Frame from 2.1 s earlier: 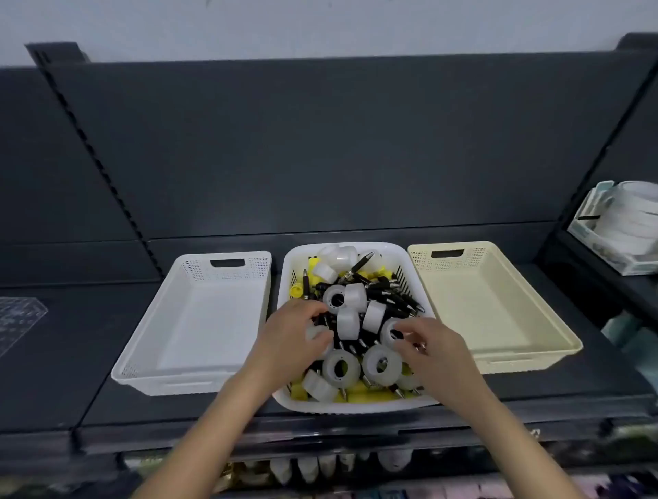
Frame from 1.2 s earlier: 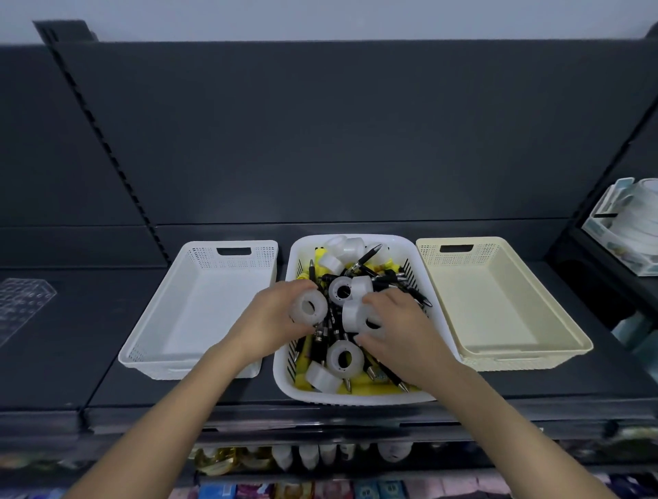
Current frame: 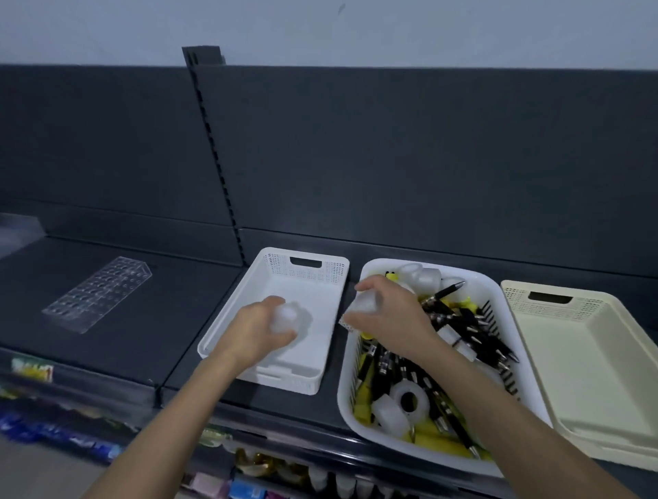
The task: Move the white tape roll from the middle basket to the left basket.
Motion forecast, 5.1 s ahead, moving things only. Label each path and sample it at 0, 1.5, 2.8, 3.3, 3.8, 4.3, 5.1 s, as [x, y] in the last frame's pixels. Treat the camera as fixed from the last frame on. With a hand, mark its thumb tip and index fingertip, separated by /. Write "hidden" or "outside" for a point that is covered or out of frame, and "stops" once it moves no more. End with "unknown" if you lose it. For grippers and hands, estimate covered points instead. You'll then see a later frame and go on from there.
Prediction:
white tape rolls: [285, 319] [263, 335] [263, 335] [263, 335] hidden hidden hidden
white tape rolls: [361, 308] [316, 319] [316, 319] hidden hidden hidden hidden
white tape roll: hidden [417, 325] [484, 384] [379, 305] [279, 312] [269, 321] [280, 326]
pair of white tape rolls: [456, 343] [445, 339] [574, 344] [451, 310] [315, 294] [294, 306] hidden
left hand: [294, 331]/[284, 301] [414, 338]/[432, 305] [476, 395]/[508, 372] [386, 324]/[391, 289] [281, 324]/[288, 293] [273, 334]/[276, 304] [404, 401]/[417, 358]
right hand: [346, 312]/[354, 284] [433, 355]/[452, 320] [574, 321]/[552, 323] [456, 291]/[439, 296] [310, 303]/[324, 285] [303, 317]/[306, 305] [440, 350]/[444, 334]

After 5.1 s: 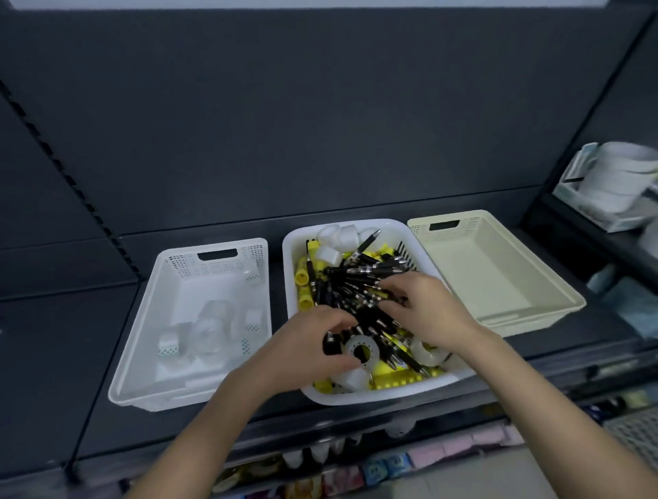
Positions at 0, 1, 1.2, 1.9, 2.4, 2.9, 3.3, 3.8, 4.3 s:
pair of white tape rolls: [357, 361] [341, 318] [312, 297] [270, 295] [229, 288] [220, 311] hidden hidden hidden
white tape roll: [429, 350] [409, 320] [382, 278] [329, 263] [297, 253] [241, 300] hidden hidden hidden
left hand: [362, 357]/[362, 313] [349, 298]/[353, 288] [322, 266]/[332, 276] [272, 265]/[277, 267] [234, 285]/[225, 270] [219, 317]/[214, 279] [246, 294]/[241, 266] [331, 249]/[327, 224] [338, 256]/[335, 221]
right hand: [380, 298]/[379, 283] [404, 302]/[397, 300] [380, 260]/[369, 260] [336, 256]/[323, 247] [301, 245]/[285, 236] [245, 299]/[233, 287] [292, 272]/[285, 254] [365, 231]/[364, 237] [353, 243]/[355, 224]

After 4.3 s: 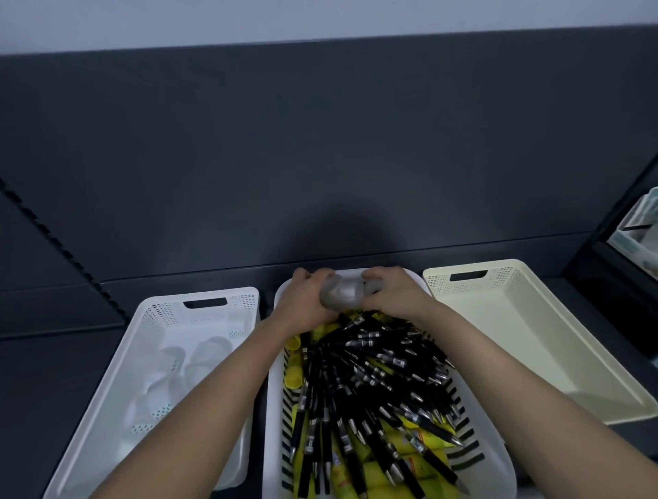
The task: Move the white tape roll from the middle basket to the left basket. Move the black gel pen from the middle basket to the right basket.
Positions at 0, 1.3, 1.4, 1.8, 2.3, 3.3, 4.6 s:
white tape rolls: [335, 293] [273, 289] [247, 298] [162, 352] [161, 367] hidden hidden
white tape rolls: [362, 289] [327, 264] [301, 275] [219, 339] [214, 355] hidden hidden
bunch of black gel pens: hidden hidden hidden hidden hidden [320, 365] [332, 345]
bunch of black gel pens: hidden hidden hidden hidden hidden [373, 350] [388, 328]
left hand: [337, 313]/[336, 271] [285, 298]/[272, 267] [263, 308]/[248, 275] [171, 363]/[164, 334] [169, 350]/[173, 331] [335, 353]/[314, 329] [339, 327]/[333, 335]
right hand: [355, 301]/[359, 275] [313, 280]/[319, 246] [285, 295]/[294, 259] [210, 362]/[206, 321] [227, 359]/[223, 324] [372, 354]/[383, 337] [394, 341]/[385, 341]

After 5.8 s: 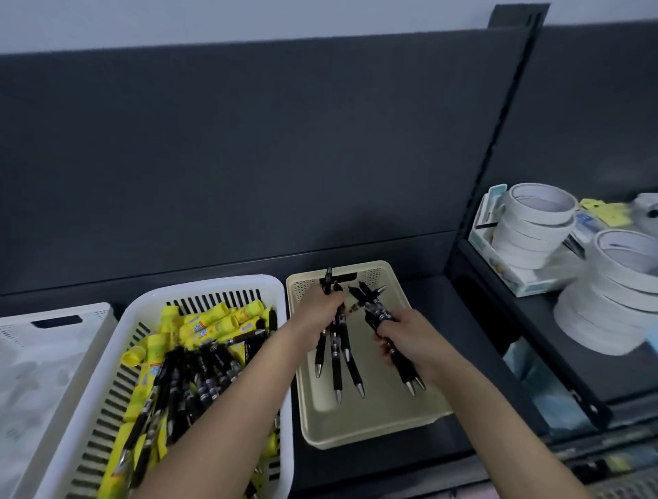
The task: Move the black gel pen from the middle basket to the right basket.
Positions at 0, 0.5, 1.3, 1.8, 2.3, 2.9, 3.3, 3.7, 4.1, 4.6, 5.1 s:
bunch of black gel pens: [334, 331] [335, 340] [325, 351] [325, 351] [325, 351] [325, 351] [325, 351] hidden hidden hidden hidden
bunch of black gel pens: [386, 331] [367, 336] [370, 337] [370, 337] [370, 337] [370, 337] [370, 337] hidden hidden hidden hidden
bunch of black gel pens: hidden hidden [199, 397] [179, 400] [171, 397] [195, 373] [183, 352] [281, 330] [331, 339] [326, 342] [335, 336]
bunch of black gel pens: hidden hidden [238, 385] [208, 380] [209, 373] [254, 323] [263, 325] [346, 313] [380, 327] [368, 332] [377, 335]
left hand: [341, 297]/[348, 305] [330, 317]/[336, 310] [194, 337]/[191, 331] [195, 388]/[173, 394] [167, 388]/[155, 397] [212, 365]/[170, 385] [196, 353]/[179, 363] [292, 312]/[290, 316] [345, 327]/[350, 316] [321, 307]/[318, 294] [202, 356]/[195, 350]
right hand: [382, 334]/[374, 335] [368, 331]/[360, 333] [251, 336]/[244, 324] [202, 383]/[220, 379] [201, 392]/[218, 380] [244, 336]/[242, 329] [252, 338]/[251, 333] [327, 307]/[330, 295] [377, 327]/[368, 311] [368, 323]/[367, 323] [272, 338]/[267, 323]

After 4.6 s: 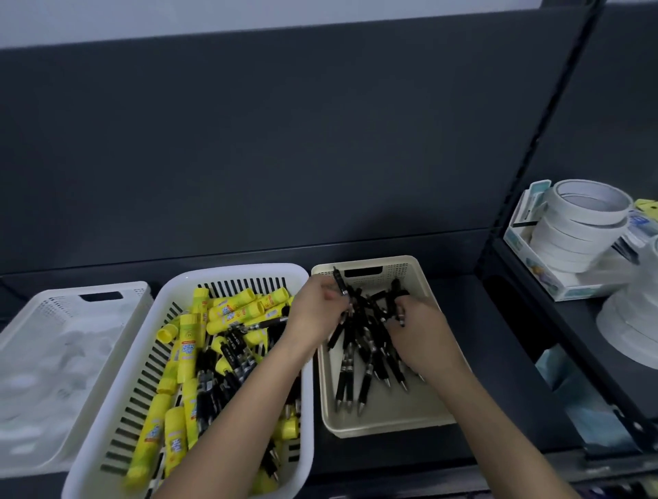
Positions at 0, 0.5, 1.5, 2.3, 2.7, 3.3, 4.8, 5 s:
bunch of black gel pens: [221, 386] [221, 386] [208, 417] [204, 411] [184, 420] [227, 373] [359, 345] [359, 345]
bunch of black gel pens: hidden [257, 381] [238, 346] [256, 342] [253, 371] [300, 333] [397, 338] [397, 338]
left hand: [344, 299]/[342, 286] [228, 338]/[222, 332] [228, 395]/[192, 391] [199, 375]/[185, 384] [182, 386]/[173, 392] [226, 334]/[231, 319] [255, 340]/[258, 334] [223, 365]/[218, 357]
right hand: [391, 317]/[390, 317] [295, 326]/[291, 310] [233, 359]/[237, 355] [241, 359]/[250, 365] [256, 394]/[252, 381] [276, 340]/[273, 348] [319, 330]/[313, 310] [288, 327]/[287, 305]

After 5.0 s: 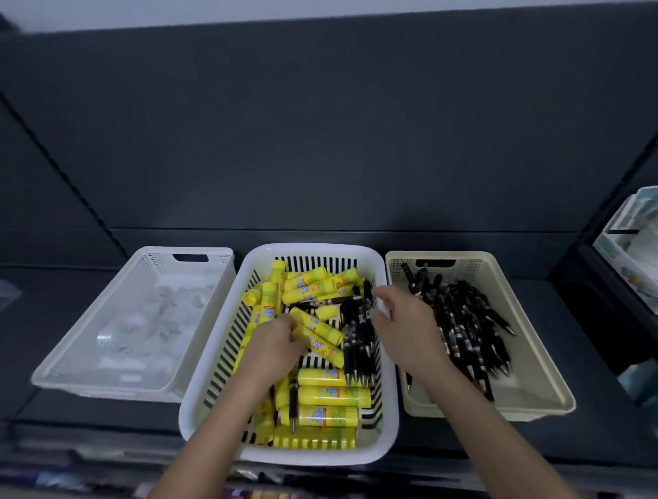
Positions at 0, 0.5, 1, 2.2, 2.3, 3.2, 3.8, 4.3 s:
black gel pens: [292, 401] [272, 377] [260, 332] [340, 266] [351, 275] [422, 334] hidden hidden
bunch of black gel pens: [356, 342] [343, 336] [336, 325] [416, 308] [430, 312] [447, 332] stops
left hand: [304, 332]/[297, 324] [287, 337]/[284, 351] [278, 314]/[268, 329] [348, 269]/[339, 281] [366, 262]/[361, 276] [356, 288]/[367, 285] [350, 321]/[350, 325] [365, 323]/[359, 325]
right hand: [374, 303]/[371, 282] [327, 330]/[335, 323] [329, 328]/[336, 326] [403, 286]/[401, 288] [419, 286]/[415, 284] [436, 291]/[430, 275] [381, 316]/[378, 289] [381, 313]/[376, 307]

